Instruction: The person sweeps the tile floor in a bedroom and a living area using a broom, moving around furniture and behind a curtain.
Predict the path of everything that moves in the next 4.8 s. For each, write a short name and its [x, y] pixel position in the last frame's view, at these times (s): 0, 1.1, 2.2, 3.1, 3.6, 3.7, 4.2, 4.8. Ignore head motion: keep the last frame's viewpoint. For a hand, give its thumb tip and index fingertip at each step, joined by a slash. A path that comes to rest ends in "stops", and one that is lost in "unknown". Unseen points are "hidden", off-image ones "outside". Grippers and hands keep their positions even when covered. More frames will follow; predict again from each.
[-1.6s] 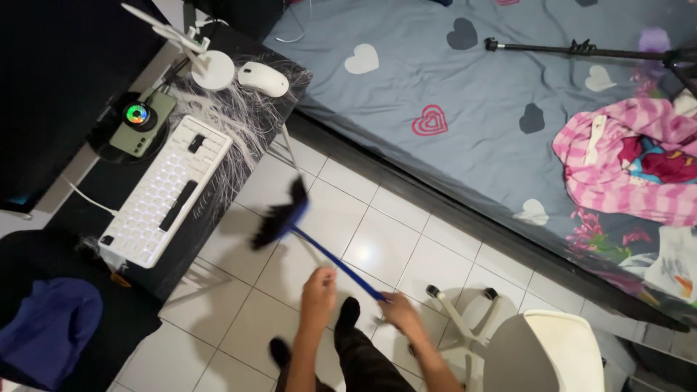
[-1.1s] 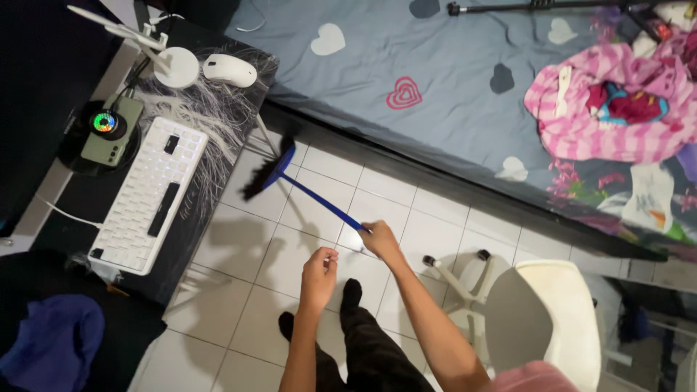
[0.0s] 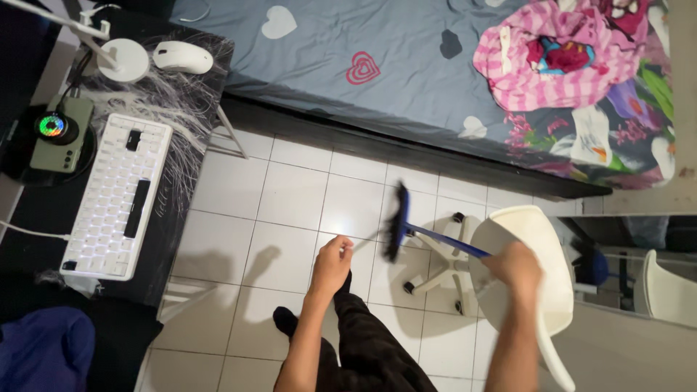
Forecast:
blue broom with black bristles: [430, 234] [285, 315] [257, 253] [225, 284] [299, 230] [305, 206] [313, 263] [261, 382]
left hand: [349, 247]/[350, 245] [283, 334]/[284, 327] [260, 315]/[259, 313] [264, 377]/[263, 370] [259, 318]/[259, 310] [262, 317]/[262, 307] outside/[251, 386] outside
right hand: [482, 262]/[496, 265] [335, 362]/[334, 360] [337, 264]/[329, 254] [300, 284]/[296, 279] [378, 179]/[392, 171] [381, 160]/[393, 149] [353, 316]/[353, 310] [356, 338]/[374, 334]

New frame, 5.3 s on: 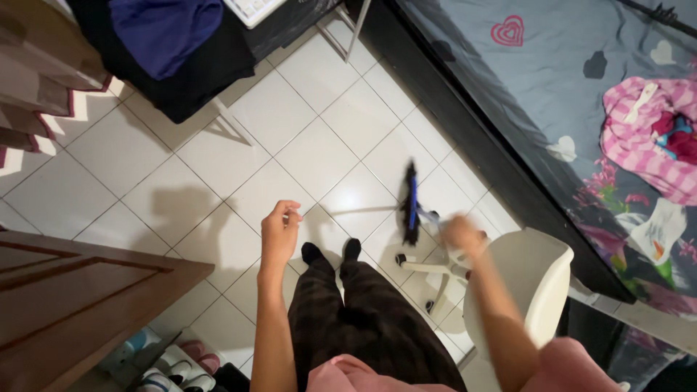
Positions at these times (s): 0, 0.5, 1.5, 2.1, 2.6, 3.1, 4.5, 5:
blue broom with black bristles: [419, 211] [241, 203] [453, 165] [328, 168] [165, 172] [259, 259] [285, 297] outside
left hand: [293, 212]/[298, 207] [276, 223]/[280, 216] [370, 160]/[372, 155] [303, 175]/[305, 167] [212, 221]/[209, 212] [206, 315]/[198, 307] outside outside
right hand: [440, 232]/[454, 233] [290, 237]/[305, 235] [467, 176]/[471, 183] [352, 220]/[351, 219] [239, 199]/[256, 204] [329, 275]/[333, 272] [340, 301]/[338, 293] [429, 348]/[428, 346]

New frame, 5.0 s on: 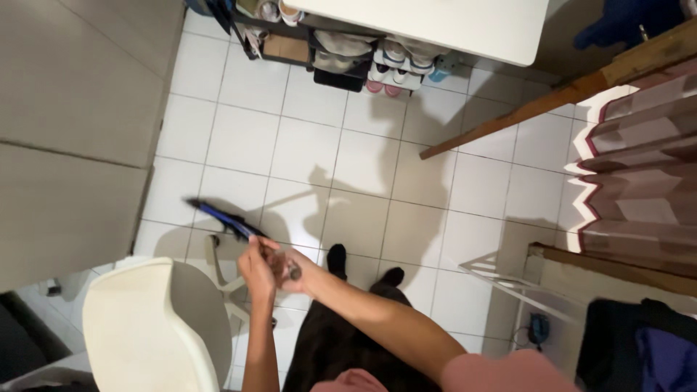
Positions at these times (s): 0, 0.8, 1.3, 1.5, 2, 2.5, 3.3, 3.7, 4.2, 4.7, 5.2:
blue broom with black bristles: [237, 225] [503, 209] [624, 174] [644, 175] [625, 175] outside outside outside [606, 206] outside outside
left hand: [249, 236]/[275, 248] [481, 177]/[490, 196] [597, 170]/[592, 191] [623, 155]/[615, 174] outside outside outside outside outside outside outside
right hand: [278, 256]/[281, 258] [598, 245]/[572, 234] [592, 207]/[597, 213] [586, 208]/[591, 210] [664, 182]/[657, 176] outside outside outside [612, 175]/[604, 173] outside outside

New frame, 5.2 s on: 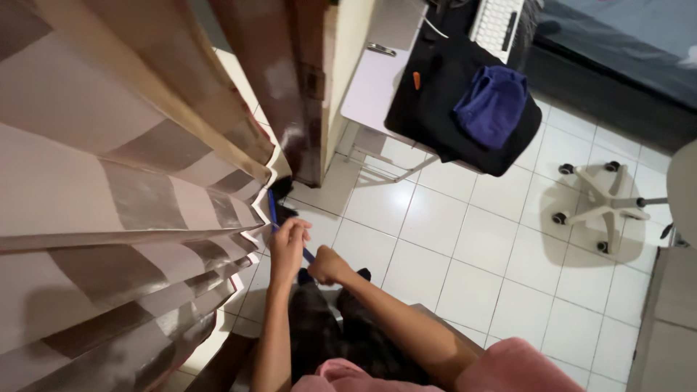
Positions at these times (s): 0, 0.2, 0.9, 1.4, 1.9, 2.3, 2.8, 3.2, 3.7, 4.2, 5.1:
blue broom with black bristles: [279, 216] [253, 217] [177, 152] [158, 21] outside outside outside outside outside [133, 60] [6, 117]
pink and beige patterned curtain: [125, 196] [125, 196] [125, 196] outside outside outside outside outside outside outside outside
left hand: [302, 226]/[311, 227] [283, 195]/[291, 198] [226, 100]/[238, 100] outside outside outside outside outside outside [88, 29]/[82, 53] [53, 199]/[62, 235]
right hand: [315, 269]/[322, 276] [292, 248]/[300, 255] [231, 133]/[237, 125] outside/[163, 11] outside outside outside outside outside [125, 29]/[118, 16] [84, 100]/[82, 101]

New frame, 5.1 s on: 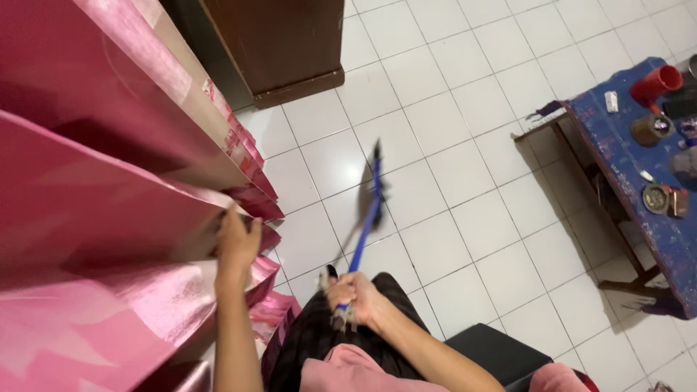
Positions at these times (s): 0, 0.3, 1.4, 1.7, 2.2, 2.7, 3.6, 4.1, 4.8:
blue broom with black bristles: [366, 229] [252, 235] [296, 57] [248, 65] [342, 20] outside outside outside [389, 147]
pink and beige patterned curtain: [120, 201] [102, 137] outside [85, 165] stops
left hand: [261, 220]/[239, 203] [242, 219]/[217, 199] [251, 116]/[240, 108] [243, 113]/[231, 107] [218, 32]/[213, 27] [201, 16]/[204, 6] outside outside outside/[409, 0]
right hand: [339, 282]/[338, 280] [261, 269]/[275, 266] [265, 87]/[267, 83] [281, 79]/[270, 76] [373, 29]/[364, 32] outside [402, 3]/[405, 2] [424, 48]/[429, 55] [359, 158]/[360, 164]

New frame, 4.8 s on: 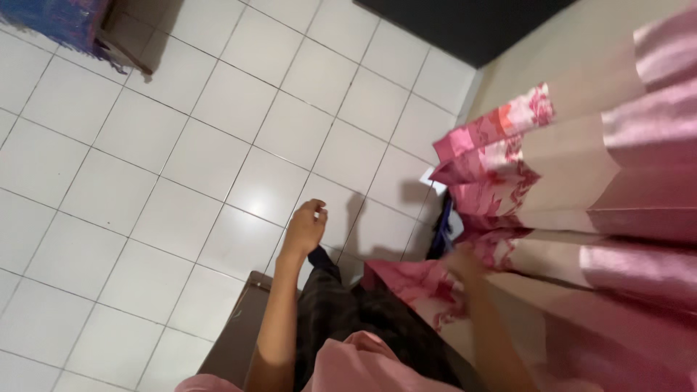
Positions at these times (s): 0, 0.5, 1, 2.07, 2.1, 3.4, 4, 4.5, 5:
blue broom with black bristles: [442, 231] [289, 189] [437, 236] [433, 142] [437, 146] [466, 58] [641, 195] [556, 90] [548, 84]
left hand: [325, 209]/[324, 203] [324, 212]/[322, 206] [399, 215]/[398, 210] [466, 172]/[464, 170] [471, 172]/[469, 171] [558, 69]/[549, 78] [637, 57]/[608, 76] [644, 11]/[616, 36] [655, 19]/[632, 47]
right hand: [461, 269]/[463, 267] [326, 249]/[327, 256] [505, 295]/[522, 318] [435, 216]/[432, 227] [442, 221]/[439, 232] [469, 138]/[467, 149] [630, 209]/[637, 219] [544, 115]/[542, 118] [585, 165]/[586, 174]

